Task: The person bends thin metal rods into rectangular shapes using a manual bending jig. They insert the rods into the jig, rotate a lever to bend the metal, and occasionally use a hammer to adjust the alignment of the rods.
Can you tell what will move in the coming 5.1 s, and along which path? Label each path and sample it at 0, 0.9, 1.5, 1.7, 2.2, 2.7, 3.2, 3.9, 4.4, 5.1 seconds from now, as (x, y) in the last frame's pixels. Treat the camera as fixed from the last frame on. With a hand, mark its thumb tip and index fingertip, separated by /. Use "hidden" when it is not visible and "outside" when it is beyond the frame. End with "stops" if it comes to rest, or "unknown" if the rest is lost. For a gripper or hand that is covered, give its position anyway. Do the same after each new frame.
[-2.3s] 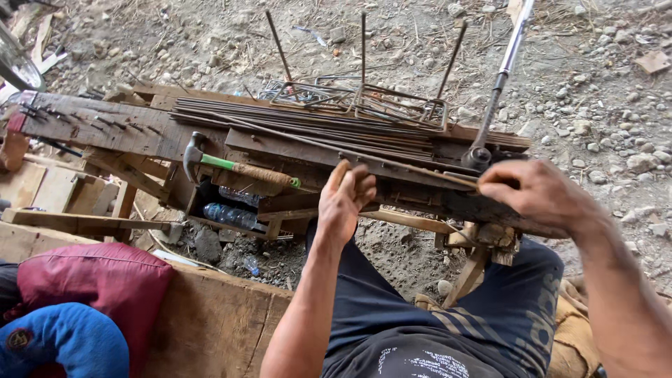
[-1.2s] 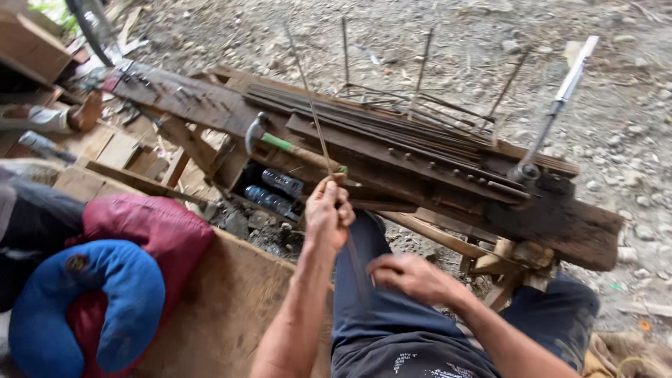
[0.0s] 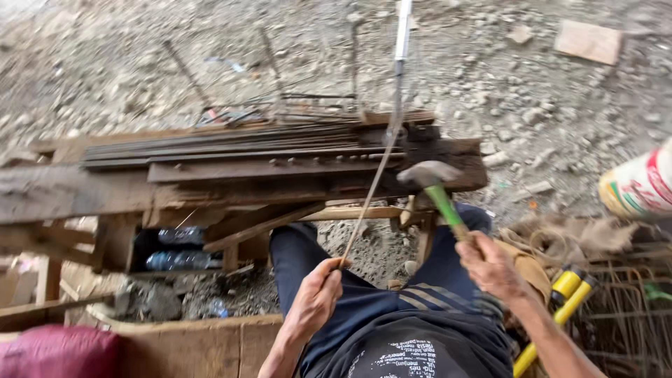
thin metal rod: (362, 213) (404, 208) (420, 188) (433, 173) (434, 174) (407, 207) (409, 205) (397, 214) (388, 216) (470, 154)
claw hammer with green handle: (448, 211) (496, 172) (530, 158) (559, 160) (480, 185) (563, 152) (531, 164) (503, 162) (458, 189) (502, 142)
left hand: (336, 271)/(351, 265) (370, 249)/(380, 249) (380, 234)/(387, 238) (393, 218)/(399, 229) (397, 214)/(405, 224) (371, 249)/(380, 256) (375, 253)/(378, 264) (363, 256)/(366, 267) (362, 214)/(365, 221) (456, 221)/(462, 219)
right hand: (457, 246)/(459, 250) (492, 205)/(499, 217) (517, 195)/(513, 213) (530, 195)/(522, 203) (491, 213)/(495, 223) (543, 190)/(532, 201) (518, 197)/(515, 206) (502, 202)/(504, 207) (471, 233)/(482, 228) (464, 162)/(476, 166)

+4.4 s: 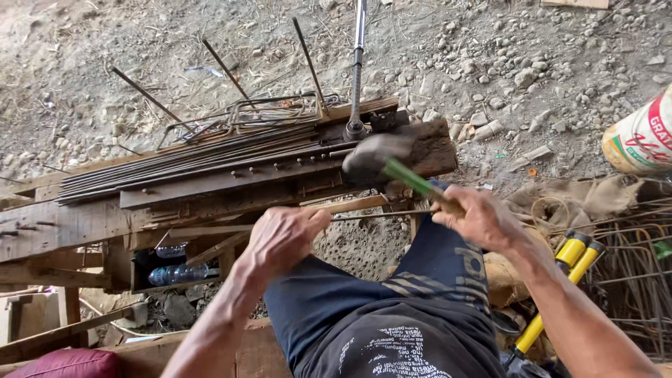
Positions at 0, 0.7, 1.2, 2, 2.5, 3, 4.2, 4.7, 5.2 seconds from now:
thin metal rod: (346, 218) (419, 146) (402, 179) (365, 221) (361, 220) (360, 218) (358, 226) (397, 190) (398, 181)
claw hammer with green handle: (415, 182) (442, 130) (490, 176) (529, 128) (478, 144) (450, 153) (447, 170) (494, 181) (492, 151)
left hand: (314, 222)/(319, 228) (412, 216)/(420, 212) (385, 232)/(390, 231) (308, 321)/(312, 313) (300, 321)/(305, 313) (297, 317)/(304, 311) (301, 310)/(307, 309) (379, 229)/(389, 233) (365, 241)/(376, 245)
right hand: (436, 224)/(447, 217) (415, 154)/(428, 157) (463, 192)/(469, 201) (510, 172)/(498, 176) (477, 179)/(474, 185) (465, 182)/(468, 196) (466, 195)/(472, 201) (497, 212)/(491, 226) (483, 186)/(484, 196)

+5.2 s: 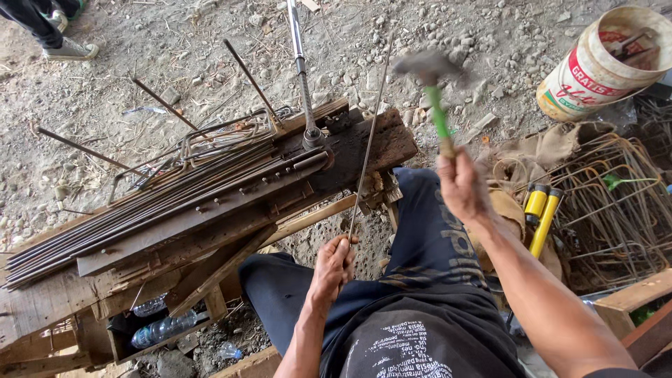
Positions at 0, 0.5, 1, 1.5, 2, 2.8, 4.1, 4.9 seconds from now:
thin metal rod: (363, 173) (353, 204) (362, 176) (372, 132) (369, 146) (343, 217) (352, 220) (345, 222)
claw hammer with green handle: (441, 124) (419, 130) (445, 114) (429, 125) (425, 132) (426, 116) (455, 177) (428, 108)
left hand: (346, 239)/(357, 240) (337, 268)/(347, 272) (347, 237)/(350, 237) (353, 205)/(359, 211) (350, 219)/(359, 223) (316, 309)/(315, 293) (339, 290)/(350, 284) (318, 316)/(331, 311)
right hand: (442, 159)/(445, 168) (435, 156)/(439, 166) (448, 151)/(444, 160) (440, 158)/(448, 172) (439, 162)/(443, 176) (440, 153)/(441, 162) (467, 206)/(467, 217) (433, 147)/(432, 159)

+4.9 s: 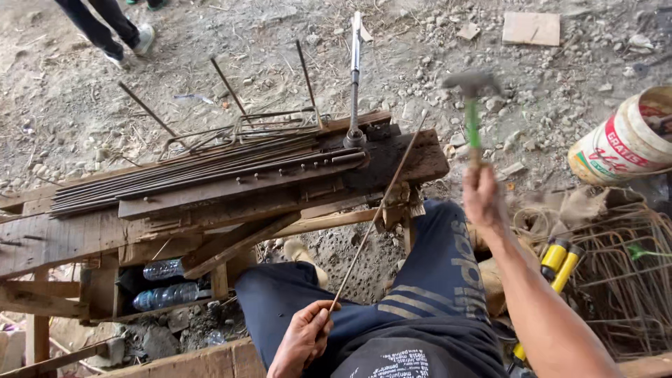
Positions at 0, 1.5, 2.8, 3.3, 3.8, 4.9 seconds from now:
thin metal rod: (371, 228) (312, 311) (268, 180) (268, 178) (264, 174) (251, 176)
claw hammer with green handle: (474, 134) (126, 246) stops
left hand: (327, 312)/(340, 311) (290, 344)/(302, 329) (162, 200)/(155, 188) (280, 178)/(272, 168) (277, 179)/(273, 170) (279, 178)/(273, 174)
right hand: (471, 171)/(468, 183) (236, 203)/(227, 193) (383, 158)/(384, 154) (377, 159)/(378, 157) (371, 157)/(372, 157) (361, 116)/(353, 120)

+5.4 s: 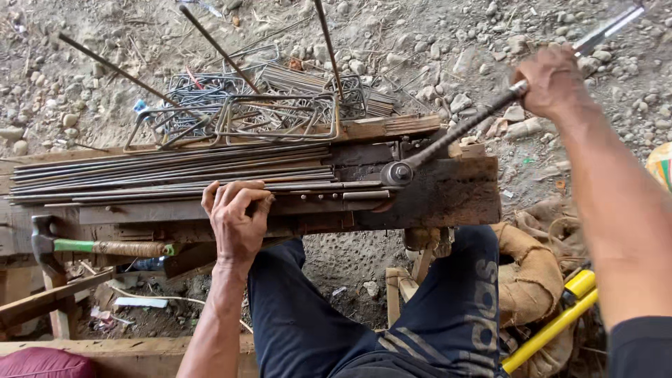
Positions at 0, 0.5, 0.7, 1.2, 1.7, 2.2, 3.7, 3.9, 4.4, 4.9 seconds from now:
thin metal rod: (242, 190) (228, 198) (229, 193) (228, 187) (232, 182) (234, 188) hidden (559, 228) (476, 204) (457, 183)
long metal bending lever: (520, 89) (530, 97) (555, 133) (554, 280) (558, 241) (557, 176) (377, 50) stops
left hand: (271, 194)/(268, 195) (269, 195)/(256, 186) (270, 194)/(263, 186) (269, 184)/(263, 180) (265, 180)/(274, 174) (270, 190)/(281, 184) (261, 245)/(262, 225) (243, 266)/(244, 244) (232, 217)/(232, 200) (269, 207)/(269, 192)
right hand: (515, 87)/(521, 87) (548, 100)/(530, 86) (557, 130)/(559, 130) (528, 291)/(557, 301) (533, 258)/(552, 249) (538, 206)/(559, 174) (551, 143)/(548, 126) (515, 181)/(502, 168) (461, 199)/(462, 208) (456, 171)/(461, 183)

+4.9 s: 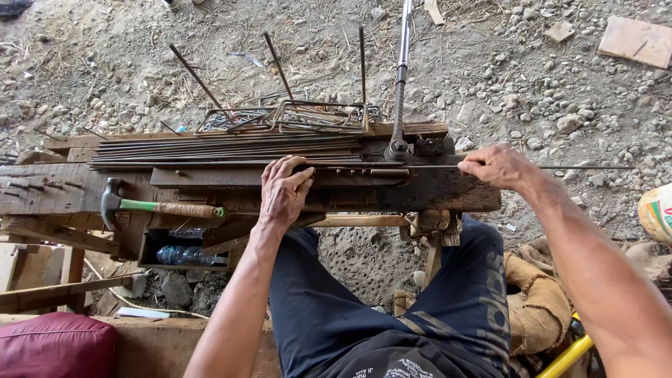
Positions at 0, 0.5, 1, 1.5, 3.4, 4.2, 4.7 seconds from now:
thin metal rod: (467, 167) (466, 166) (462, 166) (468, 165) (420, 283) (417, 266) (424, 289)
long metal bending lever: (402, 71) (402, 71) (401, 72) (484, 89) (566, 239) (559, 218) (564, 210)
left hand: (313, 182)/(314, 169) (316, 182)/(315, 168) (318, 188)/(313, 170) (319, 184)/(316, 170) outside outside/(433, 374) outside
right hand: (465, 163)/(470, 175) (462, 162)/(462, 164) (412, 112)/(396, 98) (485, 103)/(465, 94) (551, 222)/(561, 252) (535, 222)/(566, 230) (540, 214)/(567, 225)

